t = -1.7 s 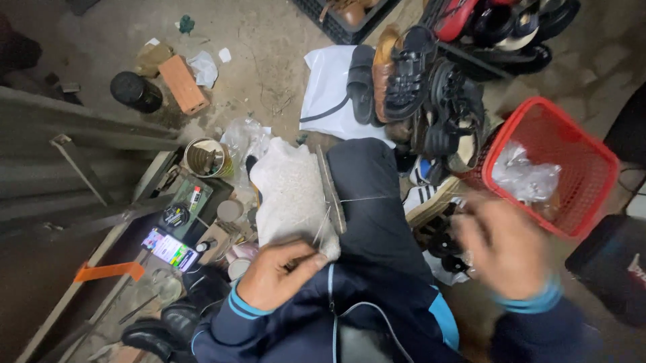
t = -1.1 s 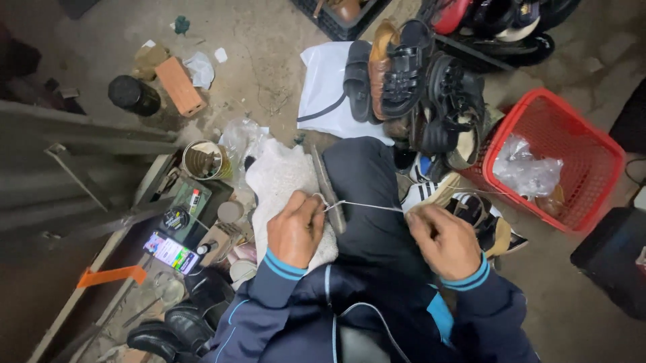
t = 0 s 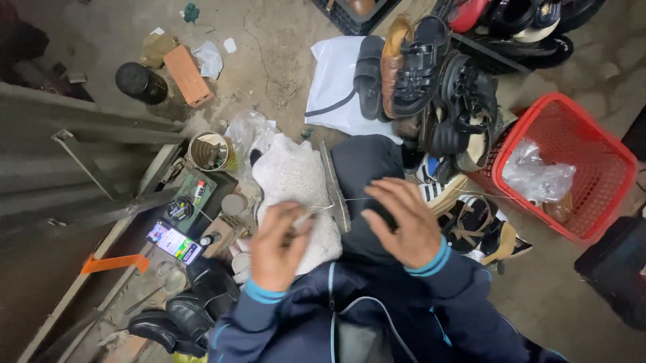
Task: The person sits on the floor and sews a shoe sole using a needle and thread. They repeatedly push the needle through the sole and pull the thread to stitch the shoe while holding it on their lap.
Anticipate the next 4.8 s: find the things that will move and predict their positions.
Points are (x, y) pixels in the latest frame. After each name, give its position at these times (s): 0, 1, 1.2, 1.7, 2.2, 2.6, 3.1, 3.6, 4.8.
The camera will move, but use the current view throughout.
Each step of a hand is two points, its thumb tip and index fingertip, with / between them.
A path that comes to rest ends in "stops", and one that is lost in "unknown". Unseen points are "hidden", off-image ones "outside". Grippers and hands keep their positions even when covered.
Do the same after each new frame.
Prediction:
grey-soled shoe: (335, 188) (335, 188) (340, 185) (342, 187) (339, 195) (348, 186) (348, 177) (345, 181) (339, 185)
stitching needle (awl): (301, 221) (307, 222) (257, 245) (295, 232) (335, 218) (330, 208) (365, 196) (353, 199) (330, 200)
white thread: (341, 202) (332, 204) (315, 212) (318, 209) (353, 215) (349, 195) (352, 188) (352, 188) (359, 201)
left hand: (311, 225)/(310, 212) (313, 225)/(310, 224) (270, 236)/(275, 242) (266, 221)/(256, 201) (331, 223)/(341, 213) (318, 225)/(327, 213) (354, 216)/(366, 202) (337, 219)/(352, 207) (314, 212)/(327, 206)
right hand: (364, 213)/(368, 189) (342, 239)/(356, 193) (347, 225)/(360, 186) (359, 216)/(367, 191) (356, 233)/(377, 252) (373, 214)/(386, 225) (378, 206)/(391, 218) (365, 215)/(377, 211) (359, 211)/(353, 205)

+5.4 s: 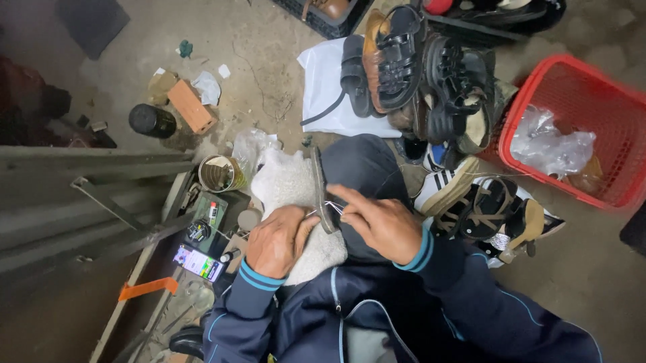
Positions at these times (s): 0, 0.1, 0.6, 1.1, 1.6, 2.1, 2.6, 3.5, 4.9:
grey-soled shoe: (323, 192) (324, 191) (319, 196) (324, 193) (326, 190) (324, 191) (324, 191) (324, 191) (339, 181)
stitching needle (awl): (313, 212) (287, 222) (276, 241) (321, 231) (316, 208) (218, 299) (234, 265) (298, 240) (360, 192)
white thread: (334, 207) (321, 208) (336, 209) (328, 207) (326, 204) (322, 209) (322, 207) (313, 213) (339, 192)
left hand: (316, 219)/(302, 225) (313, 226)/(281, 228) (291, 230)/(287, 246) (328, 245)/(334, 240) (320, 209)/(317, 203) (227, 298)/(222, 294) (237, 269)/(234, 256) (312, 235)/(303, 207) (349, 214)/(358, 201)
right hand: (346, 217)/(333, 186) (349, 208)/(338, 178) (379, 247)/(371, 248) (338, 225)/(346, 187) (339, 228)/(346, 205) (374, 195)/(375, 197) (379, 191)/(380, 183) (362, 236)/(349, 235) (372, 200)/(388, 210)

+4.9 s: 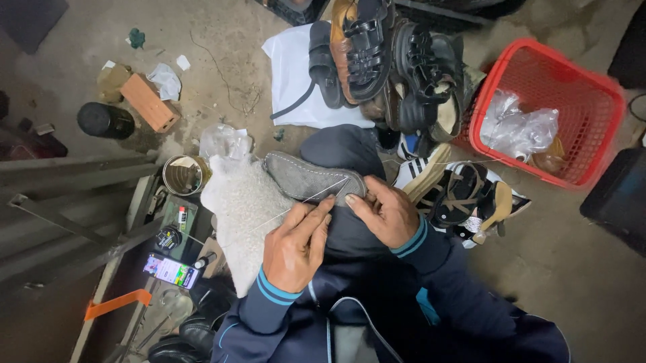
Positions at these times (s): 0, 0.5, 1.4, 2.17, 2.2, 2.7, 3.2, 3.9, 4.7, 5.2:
grey-soled shoe: (315, 179) (313, 182) (299, 197) (299, 197) (299, 197) (299, 197) (299, 199) (298, 198) (308, 198) (301, 199)
stitching needle (awl): (336, 193) (328, 198) (290, 210) (292, 212) (291, 211) (290, 213) (239, 241) (289, 217) (298, 208) hidden
white thread: (315, 195) (315, 195) (319, 200) (312, 203) (309, 206) (307, 202) (289, 211) (309, 204) (306, 194) (276, 217)
left hand: (326, 217)/(335, 203) (313, 223)/(327, 210) (282, 218)/(292, 209) (293, 217)/(287, 222) (293, 217)/(286, 222) (296, 217)/(288, 221) (255, 237)/(229, 257) (292, 218)/(290, 212) (302, 208)/(303, 204) (62, 362)/outside
right hand: (350, 198)/(366, 207) (345, 200)/(366, 213) (323, 206)/(329, 201) (323, 219)/(311, 202) (321, 221)/(309, 209) (323, 200)/(309, 191) (325, 204)/(317, 187) (317, 237)/(314, 194) (323, 222)/(342, 225) (323, 216)/(337, 211)

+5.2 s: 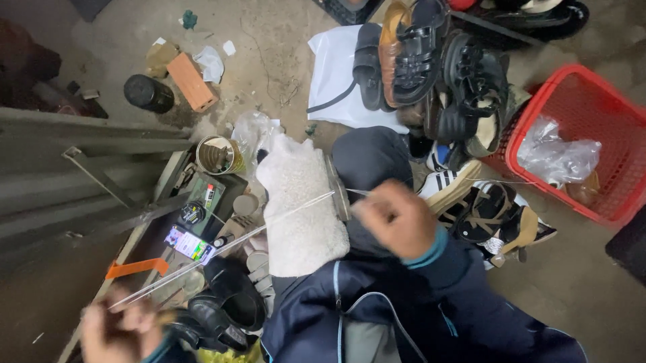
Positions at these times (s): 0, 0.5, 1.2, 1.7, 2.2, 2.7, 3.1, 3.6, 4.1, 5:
grey-soled shoe: (338, 189) (338, 189) (338, 189) (346, 189) (350, 188) (359, 182) (358, 182) (352, 190) (349, 193) (333, 198)
stitching needle (awl): hidden hidden (199, 255) (339, 210) (363, 198) (389, 185) (388, 183) (341, 190) (350, 187) (326, 191)
white thread: (308, 205) (337, 188) (315, 198) (350, 193) (350, 188) (350, 188) (350, 188) (350, 188) (350, 188) (342, 192)
left hand: (97, 308)/(121, 319) (192, 243)/(180, 237) (198, 251)/(199, 249) (337, 212)/(345, 205) (336, 215)/(337, 185) (371, 210)/(382, 190) (371, 207)/(382, 188) (313, 213)/(333, 200) (323, 198)/(346, 189) (322, 194)/(321, 199)
right hand: (358, 209)/(371, 206) (376, 195)/(380, 175) (374, 212)/(365, 195) (347, 217)/(366, 202) (368, 206)/(390, 222) (393, 194)/(413, 207) (393, 195)/(409, 206) (350, 198)/(367, 204) (346, 207)/(363, 205) (378, 210)/(365, 220)

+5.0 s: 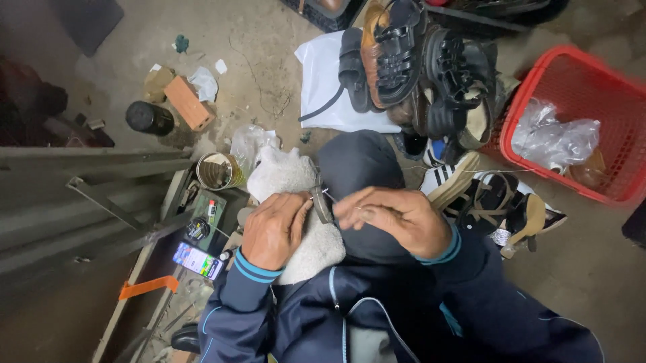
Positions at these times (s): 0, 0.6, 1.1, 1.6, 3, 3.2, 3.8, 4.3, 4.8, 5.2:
grey-soled shoe: (321, 204) (320, 204) (321, 202) (321, 200) (317, 206) (317, 206) (337, 198) (347, 193) (347, 195) (365, 193)
stitching needle (awl): (313, 198) (301, 205) (281, 212) (306, 211) hidden hidden hidden (334, 195) (318, 197) (371, 184)
white thread: (331, 197) (329, 195) (324, 195) (322, 192) (304, 203) (317, 196) (330, 202) (338, 188) (343, 180) (343, 180)
left hand: (309, 201)/(310, 206) (309, 208)/(292, 216) (279, 207)/(282, 233) (311, 211)/(315, 206) (72, 340)/(105, 354) (112, 302)/(127, 308) (161, 304)/(163, 314) (332, 206)/(333, 191) (318, 211)/(313, 185) (351, 211)/(361, 192)
right hand: (360, 212)/(348, 223) (349, 201)/(335, 164) (366, 212)/(353, 216) (321, 219)/(327, 181) (414, 156)/(389, 170) (353, 217)/(345, 201) (344, 196)/(350, 161) (354, 205)/(365, 173) (366, 195)/(386, 207) (383, 192)/(408, 207)

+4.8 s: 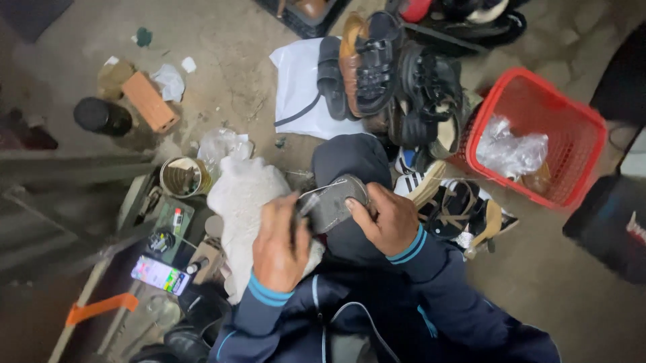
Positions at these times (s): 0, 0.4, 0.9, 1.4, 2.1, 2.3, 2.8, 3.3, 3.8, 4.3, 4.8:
grey-soled shoe: (331, 204) (352, 202) (352, 199) (338, 202) (311, 219) (311, 219) (311, 219) (316, 221) (318, 222) (312, 209) (322, 207)
stitching needle (awl): (304, 207) (360, 194) (364, 192) (331, 198) (301, 199) (297, 205) (298, 207) (282, 215) (256, 223) (290, 215) (310, 195)
white thread: (323, 188) (323, 188) (323, 188) (323, 188) (333, 197) (343, 200) (333, 209) (313, 209) (303, 207) (297, 203) (316, 189)
left hand: (303, 221)/(299, 194) (340, 222)/(350, 202) (346, 218)/(357, 197) (302, 225)/(322, 202) (268, 217)/(294, 207) (278, 217)/(293, 210) (293, 215)/(293, 211) (289, 220)/(273, 225) (254, 227)/(245, 247) (297, 217)/(298, 219) (303, 196)/(296, 220)
right hand: (350, 204)/(369, 215) (368, 201)/(392, 215) (370, 202)/(394, 214) (342, 204)/(360, 206) (360, 195)/(353, 199) (391, 176)/(397, 168) (351, 223)/(343, 227) (330, 218)/(313, 187) (349, 217)/(331, 229) (306, 222)/(306, 184) (330, 199)/(333, 174)

